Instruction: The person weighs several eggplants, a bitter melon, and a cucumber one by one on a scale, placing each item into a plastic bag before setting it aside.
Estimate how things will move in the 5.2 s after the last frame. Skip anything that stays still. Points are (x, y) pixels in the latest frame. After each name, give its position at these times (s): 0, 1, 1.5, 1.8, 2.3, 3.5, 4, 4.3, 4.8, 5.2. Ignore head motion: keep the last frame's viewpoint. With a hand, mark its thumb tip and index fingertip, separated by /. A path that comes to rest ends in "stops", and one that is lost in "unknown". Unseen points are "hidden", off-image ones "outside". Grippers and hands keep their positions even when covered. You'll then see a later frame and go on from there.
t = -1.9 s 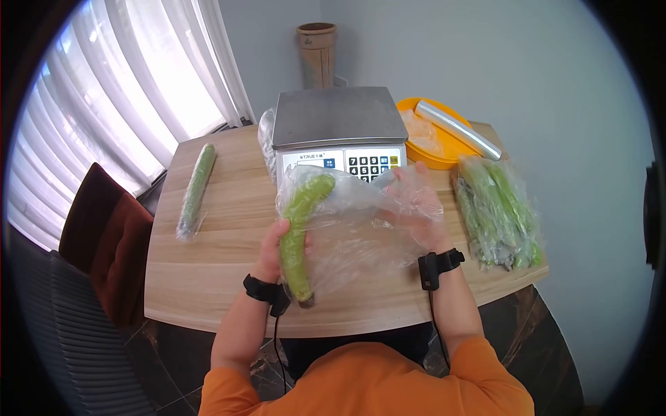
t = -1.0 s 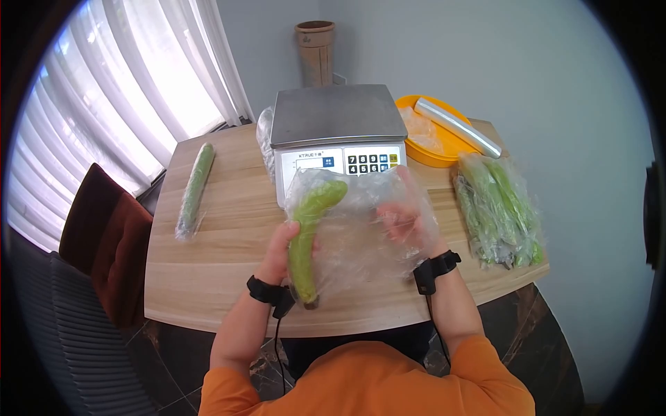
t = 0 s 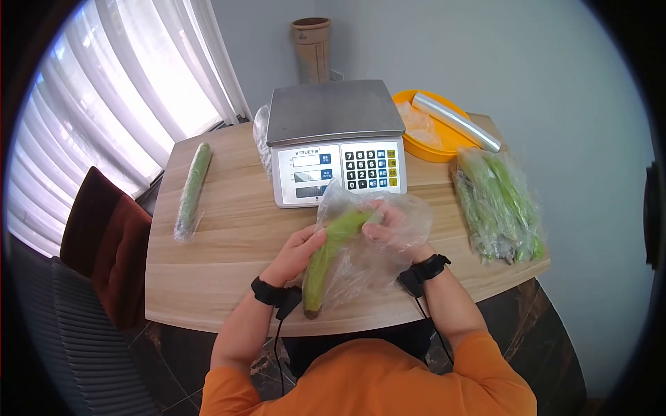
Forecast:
curved green eggplant: (326, 251) (323, 268) (415, 234) (477, 213) (468, 145) (327, 92) stops
clear plastic bag: (362, 242) (351, 239) (369, 218) (364, 223) (375, 215) (376, 272) (369, 266) (364, 254) (341, 260) (320, 267)
left hand: (324, 233)/(336, 231) (303, 217)/(313, 220) (289, 213)/(300, 204) (296, 218)/(305, 211) (325, 260)/(332, 257) (324, 259)/(326, 263) (317, 238)/(317, 243) (314, 230)/(315, 238) (272, 244)/(274, 251) (262, 250)/(255, 223)
right hand: (363, 229)/(359, 210) (359, 256)/(345, 234) (444, 247)/(448, 226) (492, 239)/(502, 222) (483, 182)/(497, 163) (356, 100)/(359, 92) (386, 225)/(379, 204) (384, 286)/(378, 256) (398, 289)/(392, 259) (363, 294)/(351, 266)

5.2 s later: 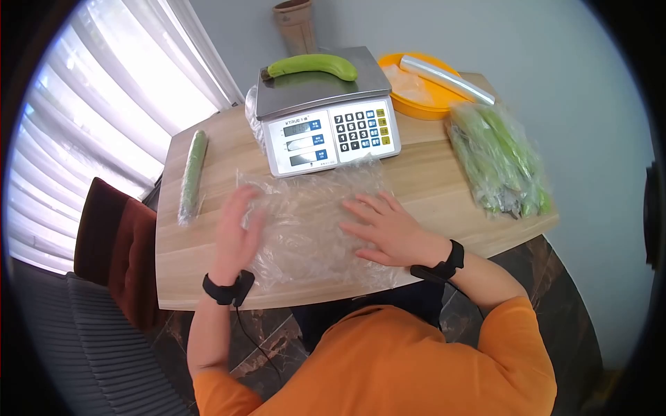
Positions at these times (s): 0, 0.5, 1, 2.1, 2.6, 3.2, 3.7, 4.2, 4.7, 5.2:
curved green eggplant: (311, 62) (311, 62) (311, 62) (302, 74) (428, 158) (446, 175) (438, 186) (433, 192) (387, 205) (344, 224)
clear plastic bag: (317, 229) (312, 232) (312, 232) (312, 232) (312, 232) (308, 229) (302, 229) (301, 228) (335, 235) (359, 235)
left hand: (259, 218)/(249, 192) (279, 245)/(265, 209) (294, 223)/(288, 223) (296, 212)/(284, 229) (302, 223)/(288, 230) (381, 240)/(368, 243) (354, 230)/(353, 240) (350, 225)/(350, 234) (422, 246)/(417, 251) (491, 274)/(477, 281)
right hand: (363, 253)/(348, 225) (364, 253)/(349, 222) (366, 242)/(349, 217) (320, 85)/(323, 77) (449, 175)/(443, 158) (467, 192)/(464, 171) (461, 203)/(454, 181) (458, 211)/(450, 189) (419, 225)/(406, 208) (362, 241)/(360, 233)

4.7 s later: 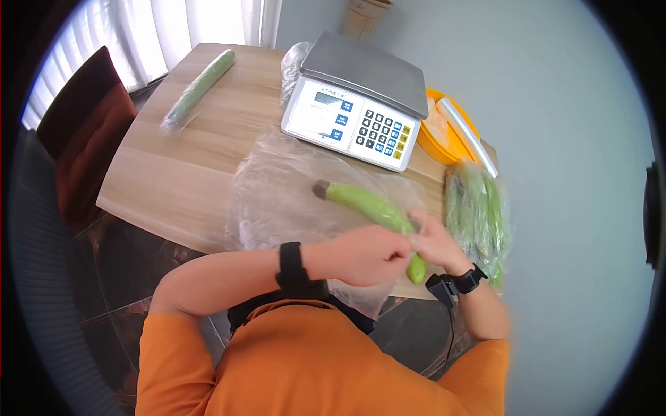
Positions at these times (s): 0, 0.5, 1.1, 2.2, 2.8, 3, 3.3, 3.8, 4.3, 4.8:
curved green eggplant: (380, 210) (334, 207) (398, 160) (415, 168) (256, 178) (218, 170) (218, 162) (242, 177) (256, 184) (293, 209)
clear plastic bag: (323, 213) (343, 224) (406, 200) (432, 220) (326, 208) (291, 193) (282, 178) (289, 184) (300, 205) (304, 226)
left hand: (404, 259)/(397, 262) (454, 309)/(440, 311) (390, 241)/(394, 230) (333, 180)/(333, 171) (245, 206)/(244, 189) (213, 195)/(206, 178) (219, 197)/(201, 169) (229, 213)/(216, 191) (235, 221)/(225, 206) (264, 220)/(257, 200)
right hand: (400, 241)/(394, 221) (347, 230)/(343, 223) (385, 190)/(375, 174) (386, 187)/(382, 172) (398, 220)/(399, 190) (397, 218)/(400, 196) (330, 250)/(330, 216) (319, 261)/(319, 259) (364, 216)/(364, 198) (357, 216)/(362, 191)

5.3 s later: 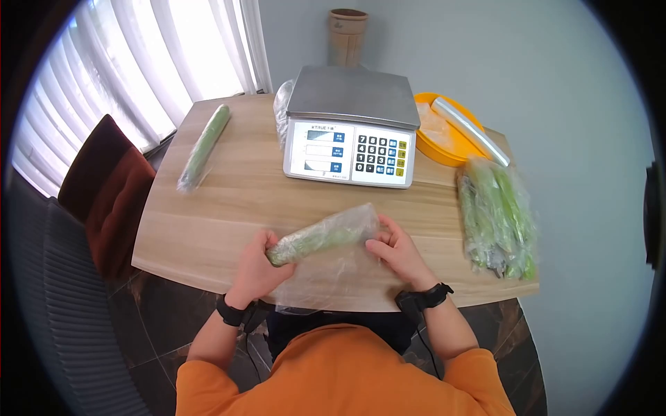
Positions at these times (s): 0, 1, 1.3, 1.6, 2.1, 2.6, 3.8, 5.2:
curved green eggplant: (317, 239) (481, 187) (519, 203) (507, 203) hidden hidden hidden hidden
clear plastic bag: (325, 250) (479, 185) (518, 201) (507, 199) hidden hidden hidden hidden
straight green eggplant: (204, 146) (204, 146) (204, 146) (204, 146) (203, 143) (238, 158) (305, 243) (282, 235)
clear plastic bag: (202, 153) (202, 153) (202, 153) (202, 153) (202, 145) (240, 164) (356, 231) (339, 233)
left hand: (291, 263)/(280, 242) (346, 258)/(349, 247) (336, 246)/(338, 243) (308, 237)/(310, 234) (197, 160)/(193, 148) (237, 194)/(247, 180) (293, 233)/(311, 235) (280, 214)/(284, 211)
right hand: (370, 245)/(367, 229) (479, 230)/(495, 195) (511, 200)/(520, 180) (504, 206)/(516, 183) (440, 250)/(438, 249) (388, 249)/(384, 238) (459, 189)/(451, 190) (395, 229)/(398, 220)

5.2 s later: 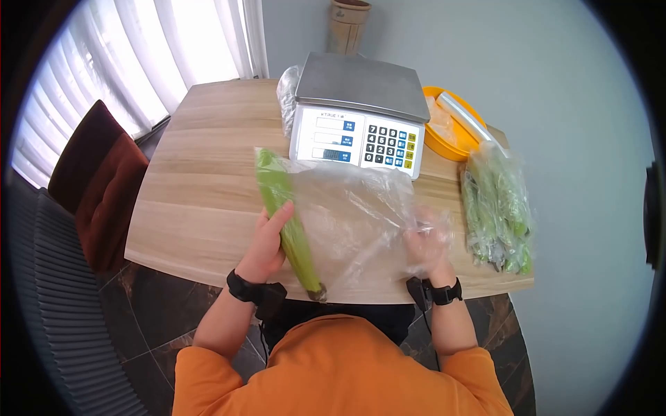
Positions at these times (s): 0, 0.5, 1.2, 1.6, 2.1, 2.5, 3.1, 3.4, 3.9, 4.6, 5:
straight green eggplant: (289, 226) (299, 226) (319, 231) (333, 236) (350, 248) (347, 257) (346, 258) (343, 257) (343, 265) (342, 270) (346, 271)
clear plastic bag: (349, 224) (355, 237) (366, 250) (369, 258) (381, 269) (386, 276) (384, 272) (377, 271) (367, 281) stops
left hand: (291, 204)/(294, 201) (302, 206)/(310, 203) (315, 212)/(329, 207) (333, 226)/(341, 210) (342, 225)/(344, 211) (355, 197)/(354, 191) (344, 183)/(344, 183) (340, 179)/(343, 180) (336, 181)/(339, 184) (345, 185)/(348, 189) (340, 183)/(342, 189)
right hand: (406, 221)/(409, 213) (394, 262)/(374, 241) (361, 264)/(348, 238) (354, 236)/(350, 217) (360, 231)/(362, 200) (351, 241)/(353, 204) (354, 238)/(357, 200) (355, 234)/(361, 195) (361, 244)/(361, 200) (379, 248)/(370, 202) (387, 246)/(373, 206)

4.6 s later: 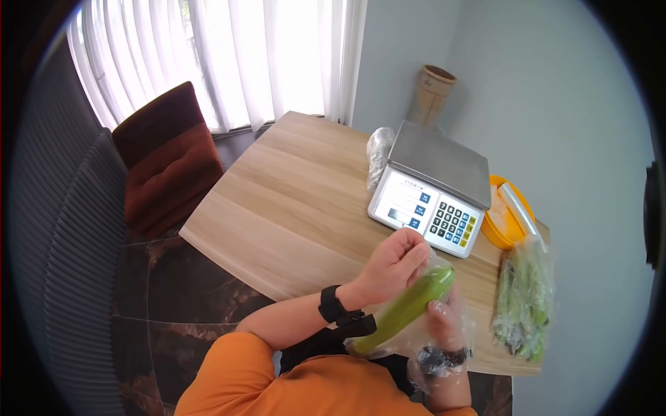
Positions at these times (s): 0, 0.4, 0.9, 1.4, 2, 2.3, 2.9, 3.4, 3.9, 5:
straight green eggplant: (406, 310) (406, 313) (406, 310) (411, 308) (423, 313) (485, 328) (549, 240) (470, 159) (457, 164) (455, 165)
clear plastic bag: (421, 322) (423, 323) (426, 321) (429, 323) (420, 294) (423, 296) (412, 312) (403, 308) stops
left hand: (423, 248)/(423, 251) (420, 245)/(419, 250) (433, 257)/(428, 251) (429, 252)/(423, 257) (392, 218)/(390, 227) (377, 222)/(375, 230) (397, 259)/(387, 263) stops
right hand: (434, 302)/(433, 266) (438, 303)/(433, 270) (436, 295)/(440, 261) (441, 293)/(444, 264) (475, 302)/(475, 285) (538, 329)/(537, 314) (585, 277)/(584, 267) (509, 165)/(505, 168) (492, 180)/(497, 182) (495, 185)/(503, 184)

